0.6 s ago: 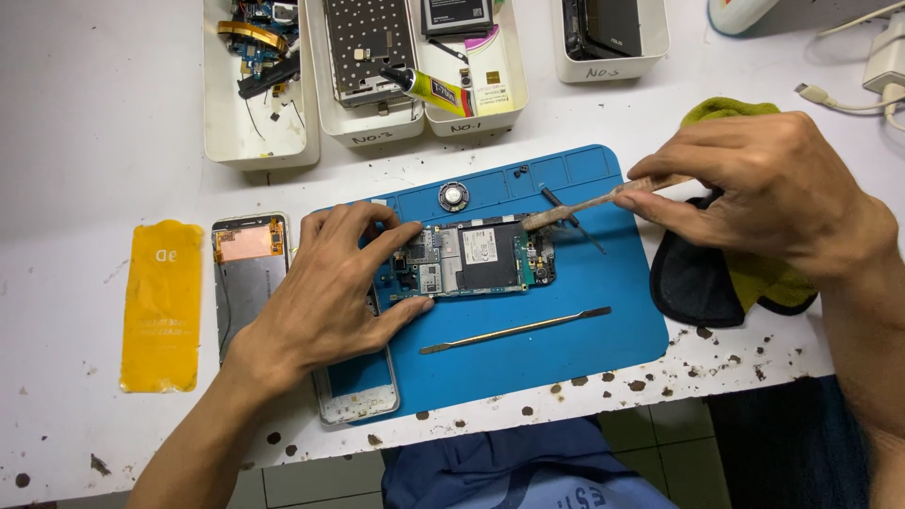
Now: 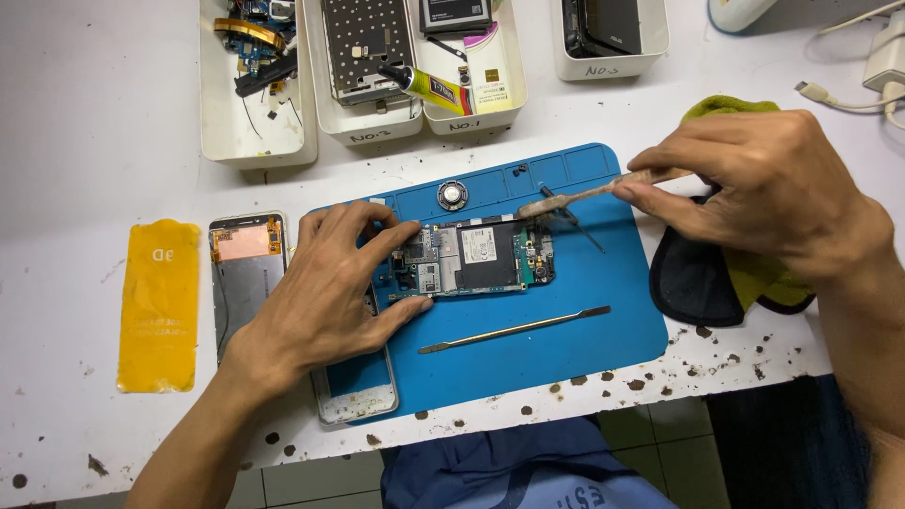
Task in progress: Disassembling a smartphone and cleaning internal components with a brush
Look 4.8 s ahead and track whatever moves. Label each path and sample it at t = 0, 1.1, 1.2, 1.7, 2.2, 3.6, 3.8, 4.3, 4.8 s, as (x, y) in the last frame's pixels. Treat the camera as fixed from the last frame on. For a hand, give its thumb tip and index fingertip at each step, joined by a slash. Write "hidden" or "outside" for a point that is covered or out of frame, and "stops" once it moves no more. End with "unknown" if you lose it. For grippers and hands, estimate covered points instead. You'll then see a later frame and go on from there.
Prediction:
small toothbrush-style cleaning brush: (602, 191) (595, 203) (593, 208) (592, 204) (592, 214) (592, 214) (591, 217) (605, 199) (600, 212)
right hand: (617, 185)/(642, 170) (608, 207)/(629, 185) (609, 213)/(627, 191) (605, 209)/(627, 187) (607, 218)/(624, 196) (606, 218)/(624, 196) (608, 223)/(624, 198) (619, 202)/(632, 179) (612, 216)/(629, 195)

